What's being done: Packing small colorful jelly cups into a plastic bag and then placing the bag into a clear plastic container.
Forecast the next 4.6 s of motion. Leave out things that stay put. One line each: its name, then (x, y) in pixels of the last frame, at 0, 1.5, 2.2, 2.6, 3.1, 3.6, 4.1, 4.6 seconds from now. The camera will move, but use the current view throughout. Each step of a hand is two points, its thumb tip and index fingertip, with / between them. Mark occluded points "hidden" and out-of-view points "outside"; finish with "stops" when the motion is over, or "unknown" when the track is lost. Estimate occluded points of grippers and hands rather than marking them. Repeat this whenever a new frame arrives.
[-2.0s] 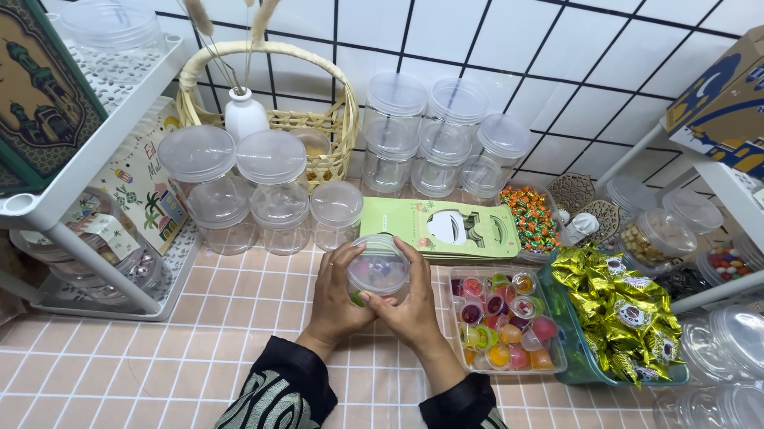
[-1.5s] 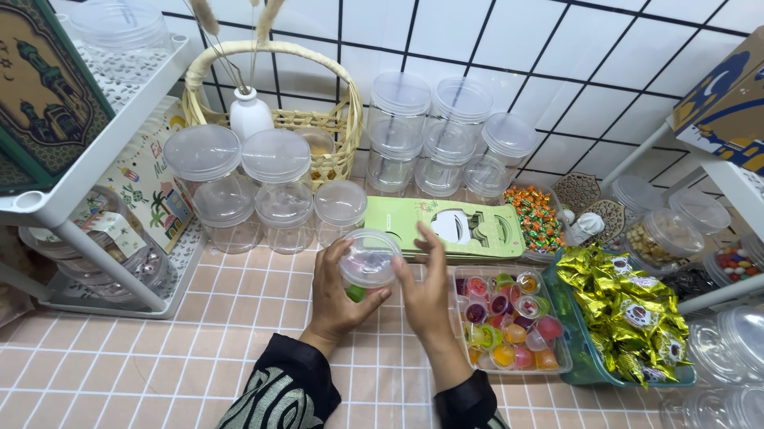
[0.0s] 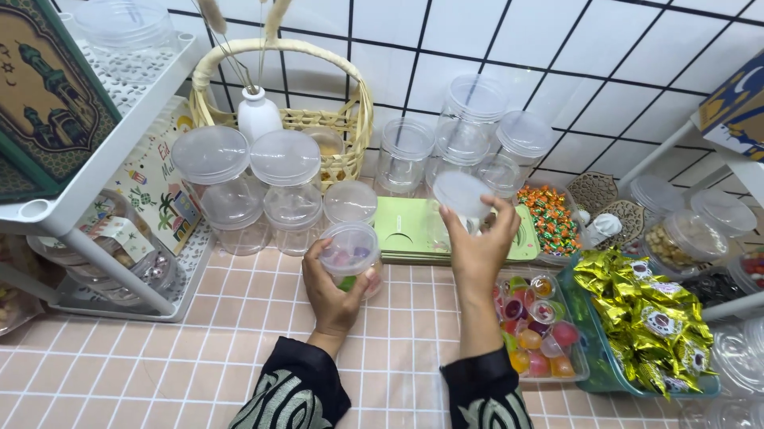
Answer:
small lidded jar filled with jelly cups: (351, 257) (389, 266) (407, 249) (415, 243) (412, 239) (402, 239) (361, 223) (351, 232)
tall clear plastic jar: (458, 211) (465, 237) stops
translucent round jar lid: (462, 193) (470, 228) stops
small empty lidded clear jar: (350, 206) (350, 206) (348, 208) (357, 252) (357, 289) (357, 319) stops
left hand: (370, 272)/(327, 243) (362, 283)/(371, 233) (371, 234)/(356, 192) (367, 275)/(352, 214) (368, 277)/(355, 235) (395, 285)/(381, 193) (376, 252)/(339, 203) (367, 266)/(322, 212)
right hand: (442, 214)/(483, 200) (384, 301)/(391, 239) (394, 273)/(432, 207) (414, 261)/(454, 206) (404, 260)/(445, 205) (392, 266)/(439, 207) (432, 242)/(450, 203) (438, 243)/(441, 210)

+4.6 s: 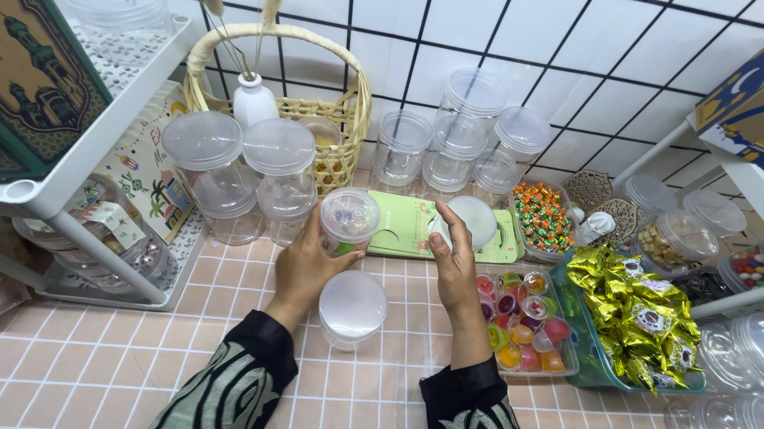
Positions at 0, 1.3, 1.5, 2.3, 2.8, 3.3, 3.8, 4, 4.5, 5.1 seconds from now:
small lidded jar filled with jelly cups: (349, 222) (332, 247) stops
tall clear plastic jar: (463, 230) (463, 229) (463, 227) (442, 211) (367, 260) (364, 269) (371, 270) (374, 277) (377, 264) (321, 253)
translucent round jar lid: (470, 222) (470, 218) (470, 218) (468, 212) (401, 263) (398, 273) (405, 267) (407, 273) (412, 263) (468, 230)
small empty lidded clear jar: (352, 310) (356, 309) (387, 292) (400, 263) stops
left hand: (363, 257)/(319, 202) (358, 354)/(358, 286) (396, 332)/(389, 269) (375, 297)/(345, 239) (382, 307)/(325, 239) (327, 308)/(336, 220) (338, 281)/(352, 229) (336, 274)/(354, 229) (371, 309)/(344, 230) (259, 253)/(329, 221)
right hand: (435, 235)/(438, 202) (440, 235)/(479, 214) (439, 240)/(471, 216) (450, 240)/(480, 224) (392, 285)/(428, 210) (375, 316)/(389, 233) (396, 317)/(396, 239) (407, 322)/(397, 254) (408, 300)/(414, 219) (450, 234)/(489, 205)

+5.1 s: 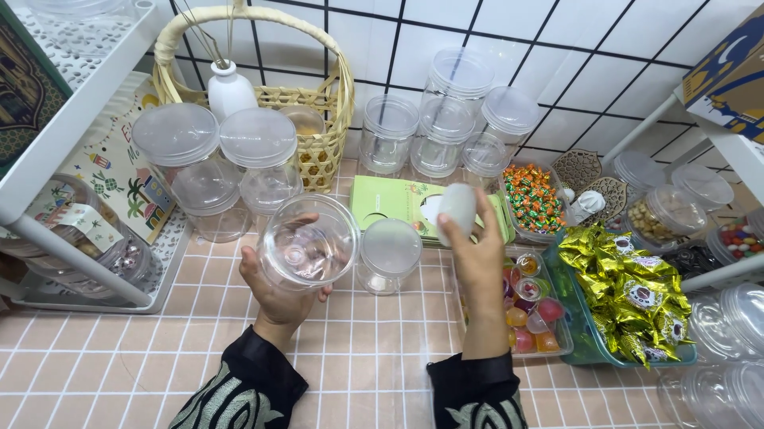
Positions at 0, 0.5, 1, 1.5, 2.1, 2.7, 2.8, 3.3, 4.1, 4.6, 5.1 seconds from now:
tall clear plastic jar: (306, 245) (359, 285) (405, 326) (416, 327) (414, 319) (413, 334) (411, 339) (373, 340) (367, 343) (394, 299) (397, 286)
translucent round jar lid: (457, 214) (437, 222) (432, 229) stops
small empty lidded clear jar: (389, 255) (389, 255) (389, 255) (389, 255) (389, 255) (389, 255) (389, 255) (384, 251) (374, 263) (510, 201) (486, 201)
purple jelly cup: hidden hidden hidden (479, 293) (419, 317) (402, 342) (401, 347) (364, 348) (356, 354) (390, 312) (393, 298)
left hand: (241, 248)/(315, 213) (300, 253)/(381, 248) (368, 295)/(423, 292) (389, 297)/(421, 283) (389, 296)/(418, 290) (391, 306)/(409, 281) (393, 315)/(405, 283) (343, 293)/(400, 294) (341, 297)/(382, 307) (358, 275)/(398, 273) (360, 266)/(390, 259)
right hand: (439, 220)/(478, 189) (422, 233)/(448, 227) (452, 233)/(454, 205) (478, 291)/(482, 290) (424, 330)/(426, 328) (499, 254)/(497, 251) (483, 253)/(482, 251) (379, 279)/(409, 243) (374, 295)/(385, 250) (493, 217)/(538, 192) (478, 221)/(516, 188)

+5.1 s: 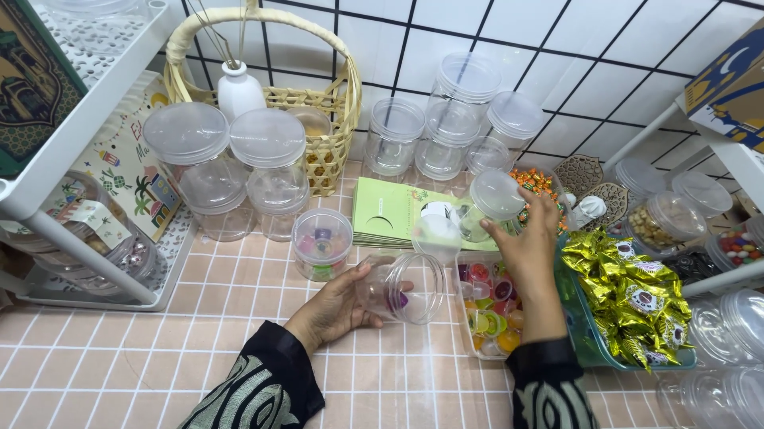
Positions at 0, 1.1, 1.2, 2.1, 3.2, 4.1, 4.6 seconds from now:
purple jelly cup: (398, 299) (393, 295) (393, 289) (397, 286) (393, 275) (380, 292) (386, 289)
whitish jelly cup: hidden (473, 278) (447, 289) (388, 296) (384, 290) (362, 291) (373, 296)
pink jelly cup: hidden hidden hidden hidden hidden (524, 275) (483, 260)
left hand: (365, 267)/(394, 260) (365, 282)/(389, 252) (369, 285)/(387, 251) (383, 280)/(391, 245) (364, 278)/(377, 235) (344, 254)/(382, 246) (362, 281)/(375, 240)
right hand: (483, 224)/(520, 191) (478, 270)/(473, 260) (462, 282)/(455, 271) (393, 310)/(391, 304) (510, 278)/(509, 271) (512, 277)/(516, 262) (498, 262)/(498, 249)

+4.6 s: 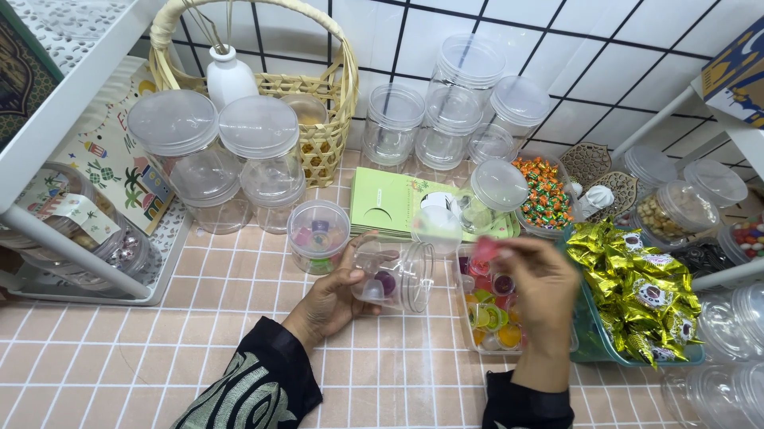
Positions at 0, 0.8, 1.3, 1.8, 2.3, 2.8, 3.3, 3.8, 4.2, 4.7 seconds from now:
purple jelly cup: (384, 282) (395, 288) (383, 283) (375, 291) (380, 290) (385, 293) (390, 301) (386, 296) (373, 287) (365, 288)
whitish jelly cup: (371, 290) (386, 300) (366, 283) (358, 285) (366, 285) (375, 294) (381, 302) (373, 292) (361, 276) (358, 271)
pink jelly cup: (485, 253) (400, 272) (386, 268) (389, 275) (389, 280) (389, 280) (395, 289) (392, 285) (387, 284) (382, 285)
green jelly cup: (508, 259) (508, 259) (506, 261) (506, 262) (512, 242) (428, 269) (399, 269) (396, 261) (399, 265) (397, 270)
left hand: (360, 275)/(373, 232) (383, 290)/(384, 238) (350, 248)/(379, 238) (340, 242)/(384, 240) (356, 277)/(384, 245) (371, 285)/(379, 239) (381, 294)/(387, 244) (372, 280)/(384, 240) (353, 255)/(384, 241) (346, 247)/(387, 250)
right hand: (500, 255)/(501, 242) (412, 277)/(408, 274) (512, 256)/(501, 244) (513, 271)/(509, 264) (527, 247)/(523, 240) (441, 287)/(441, 277) (409, 281)/(401, 281) (429, 282)/(417, 286) (516, 261)/(505, 249) (494, 286)/(492, 273)

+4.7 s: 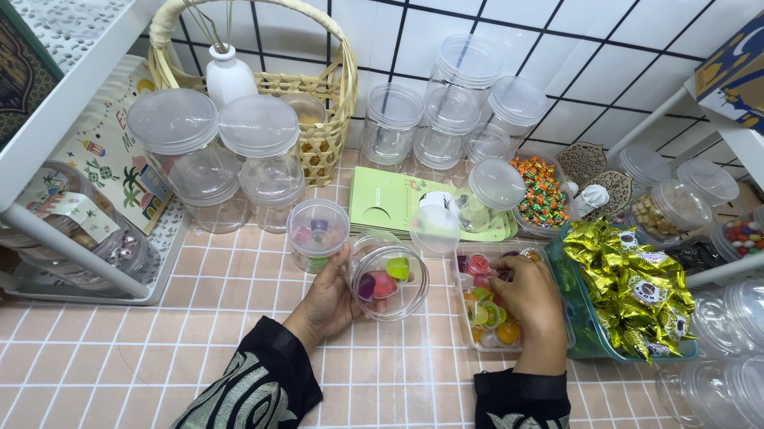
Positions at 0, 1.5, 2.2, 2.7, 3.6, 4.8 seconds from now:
tall clear plastic jar: (387, 278) (391, 278) (396, 276) (400, 282) stops
purple jelly cup: (365, 286) (371, 289) (384, 291) (397, 301) (394, 301) (384, 300)
whitish jelly cup: (358, 269) (359, 269) hidden hidden hidden (372, 284)
pink jelly cup: (382, 284) (384, 283) (387, 279) (385, 296) (378, 294) (399, 298)
green jelly cup: (398, 268) (398, 266) (390, 256) (394, 257) (398, 266) (411, 281)
orange jelly cup: hidden (492, 278) (446, 283) (390, 287) (396, 274) (404, 267)
left hand: (346, 246)/(387, 248) (350, 244)/(393, 245) (368, 282)/(378, 232) (372, 310)/(383, 237) (385, 291)/(396, 244) (373, 259)/(403, 256)
right hand: (492, 284)/(491, 271) (482, 291)/(482, 273) (437, 299)/(444, 267) (400, 293)/(410, 282) (423, 278)/(411, 264) (443, 274)/(442, 267)

